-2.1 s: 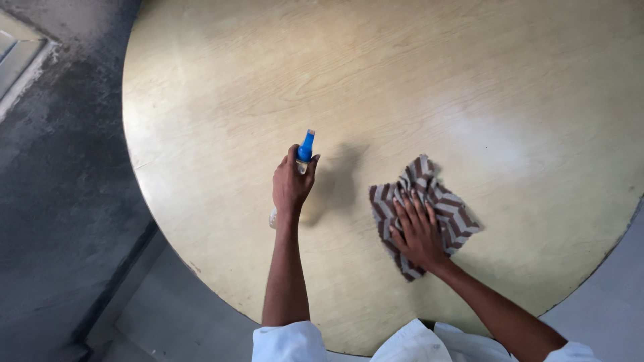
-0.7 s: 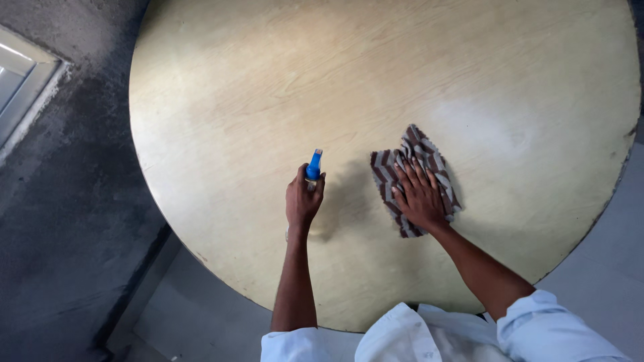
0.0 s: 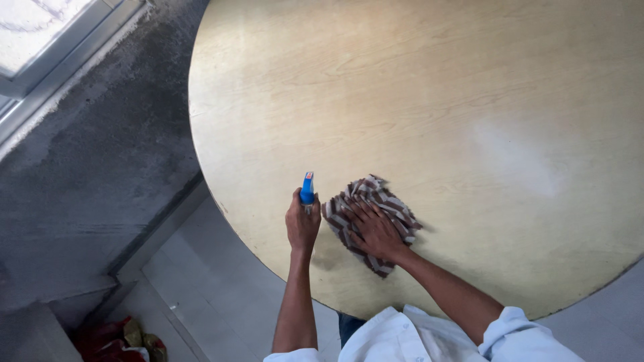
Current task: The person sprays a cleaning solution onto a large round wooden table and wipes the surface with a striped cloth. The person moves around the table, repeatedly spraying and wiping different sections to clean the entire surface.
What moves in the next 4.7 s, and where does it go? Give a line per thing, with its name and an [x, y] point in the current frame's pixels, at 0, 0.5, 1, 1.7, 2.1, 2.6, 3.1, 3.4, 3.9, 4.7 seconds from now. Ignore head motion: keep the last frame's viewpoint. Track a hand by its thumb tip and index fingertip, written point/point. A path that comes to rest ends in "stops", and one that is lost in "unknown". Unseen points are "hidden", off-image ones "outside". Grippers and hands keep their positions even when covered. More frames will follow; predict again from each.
clear spray bottle with blue nozzle: [307, 209] [250, 145] [271, 75] [254, 140] [236, 154] [236, 91] [229, 80] [214, 89] [200, 86] [226, 12]
brown and grey striped cloth: [371, 223] [313, 147] [361, 137] [331, 200] [296, 188] [278, 131] [299, 150] [275, 172] [254, 142] [263, 78]
left hand: [316, 196]/[303, 188] [262, 135]/[250, 124] [286, 68]/[278, 60] [268, 130]/[258, 129] [251, 144]/[241, 143] [250, 85]/[243, 80] [244, 74]/[239, 69] [229, 82]/[224, 78] [213, 73]/[207, 75] [240, 3]/[236, 6]
right hand: [349, 232]/[345, 206] [296, 155]/[292, 128] [343, 134]/[354, 112] [305, 202]/[313, 179] [273, 194]/[275, 173] [259, 135]/[261, 118] [284, 145]/[294, 127] [254, 167]/[266, 148] [232, 139]/[239, 118] [245, 74]/[255, 57]

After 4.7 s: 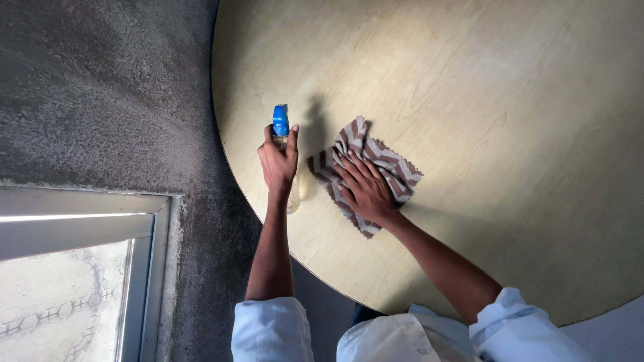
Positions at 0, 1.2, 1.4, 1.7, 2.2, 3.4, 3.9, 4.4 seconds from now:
clear spray bottle with blue nozzle: [282, 147] [252, 164] [249, 152] [272, 145] [319, 181] [434, 183] [429, 169] [422, 177]
brown and grey striped cloth: [364, 176] [344, 129] [354, 100] [359, 94] [408, 172] [518, 194] [494, 152] [507, 240]
left hand: [296, 127]/[282, 133] [264, 141]/[254, 146] [260, 127]/[250, 131] [289, 129]/[277, 127] [343, 175]/[327, 161] [464, 175]/[439, 161] [456, 159]/[432, 147] [440, 172]/[426, 152]
right hand: [341, 188]/[336, 164] [319, 126]/[329, 98] [328, 95]/[342, 68] [334, 92]/[346, 65] [385, 173]/[391, 146] [494, 197]/[496, 168] [466, 157]/[474, 130] [480, 243]/[484, 218]

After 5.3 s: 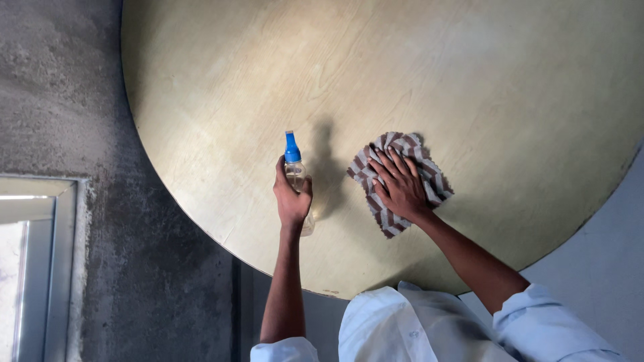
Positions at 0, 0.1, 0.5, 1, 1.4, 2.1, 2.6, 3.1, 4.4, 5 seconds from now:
clear spray bottle with blue nozzle: [296, 177] [296, 176] [297, 173] [301, 181] [320, 191] [368, 170] [354, 152] [348, 151] [346, 152] [432, 112]
brown and grey striped cloth: [399, 181] [394, 166] [351, 129] [361, 174] [421, 188] [457, 159] [443, 119] [429, 104] [483, 154] [501, 136]
left hand: [307, 179]/[284, 155] [307, 177]/[285, 153] [307, 174]/[285, 151] [312, 183]/[290, 157] [341, 188]/[313, 166] [381, 167]/[358, 148] [366, 153]/[346, 144] [363, 147]/[340, 141] [364, 151]/[338, 141] [442, 114]/[424, 97]
right hand: [376, 181]/[371, 158] [370, 167]/[364, 145] [325, 139]/[317, 112] [342, 197]/[332, 179] [406, 201]/[395, 180] [439, 171]/[429, 149] [425, 130]/[415, 109] [409, 114]/[400, 92] [458, 161]/[456, 135] [477, 144]/[472, 121]

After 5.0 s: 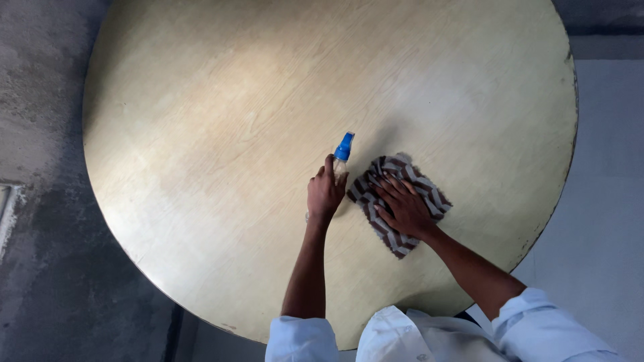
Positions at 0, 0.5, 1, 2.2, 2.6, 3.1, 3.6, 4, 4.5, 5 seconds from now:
clear spray bottle with blue nozzle: [337, 172] [342, 170] [316, 209] [351, 159] [334, 163] [319, 173] [326, 169] [348, 166] [372, 184] [431, 198]
brown and grey striped cloth: [399, 203] [404, 149] [406, 156] [418, 142] [378, 98] [330, 113] [358, 143] [414, 164] [452, 139] [472, 152]
left hand: [346, 175]/[331, 157] [353, 172]/[336, 156] [331, 212]/[308, 195] [361, 161]/[340, 149] [342, 157]/[320, 152] [326, 163]/[303, 165] [334, 163]/[311, 160] [355, 161]/[334, 154] [379, 186]/[362, 174] [436, 202]/[423, 185]
right hand: [377, 206]/[376, 184] [379, 154]/[372, 130] [384, 164]/[378, 140] [401, 156]/[386, 134] [356, 114]/[342, 90] [311, 139]/[294, 119] [348, 174]/[328, 160] [410, 188]/[389, 176] [436, 152]/[424, 131] [464, 169]/[451, 148]

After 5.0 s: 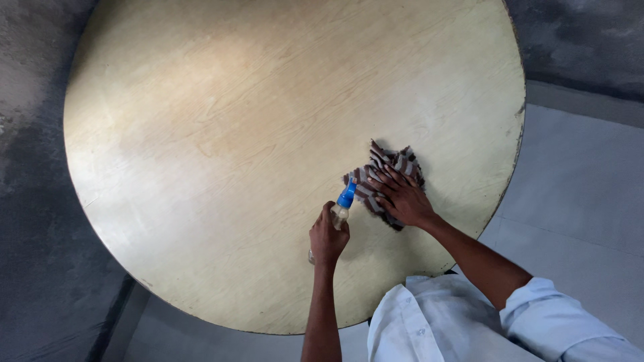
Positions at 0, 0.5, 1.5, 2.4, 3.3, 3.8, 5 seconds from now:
clear spray bottle with blue nozzle: [337, 216] [352, 172] [378, 155] [363, 158] [395, 164] [350, 168] [333, 200]
brown and grey striped cloth: [387, 184] [394, 120] [396, 121] [363, 77] [428, 140] [422, 145] [365, 91]
left hand: [342, 221]/[332, 203] [363, 168]/[345, 160] [388, 151]/[363, 146] [370, 151]/[346, 152] [402, 159]/[378, 153] [357, 168]/[340, 160] [341, 182]/[333, 192]
right hand: [377, 198]/[370, 176] [376, 131]/[374, 107] [386, 152]/[376, 129] [346, 99]/[332, 82] [410, 165]/[397, 146] [406, 168]/[389, 150] [361, 123]/[340, 108]

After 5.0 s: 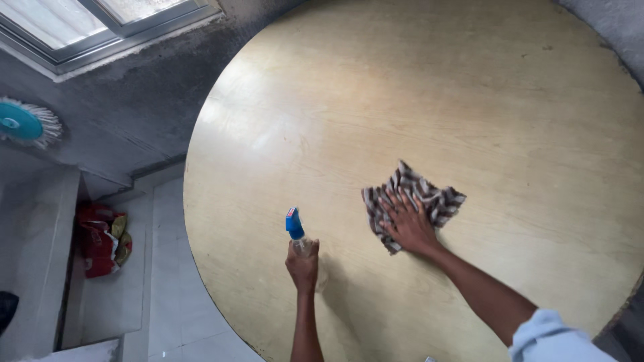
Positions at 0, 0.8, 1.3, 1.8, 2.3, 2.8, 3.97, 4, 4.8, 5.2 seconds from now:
clear spray bottle with blue nozzle: [301, 246] [358, 262] [353, 261] [358, 261] [370, 267] [368, 272] [330, 276] [330, 276] [350, 260] [370, 260]
brown and grey striped cloth: [411, 206] [437, 210] [409, 239] [446, 201] [464, 273] [423, 262] [349, 250] [346, 244] [463, 243] [471, 267]
left hand: [319, 242]/[309, 242] [363, 265]/[354, 259] [360, 263]/[349, 259] [367, 265]/[356, 258] [376, 275]/[368, 264] [375, 278]/[367, 266] [344, 263]/[333, 267] [345, 263]/[333, 266] [363, 262]/[349, 260] [383, 266]/[369, 261]
right hand: [383, 223]/[382, 197] [409, 214]/[409, 188] [386, 263]/[377, 240] [420, 211]/[421, 186] [438, 293]/[436, 264] [396, 265]/[392, 242] [333, 277]/[322, 258] [330, 267]/[319, 249] [443, 247]/[446, 224] [453, 270]/[456, 246]

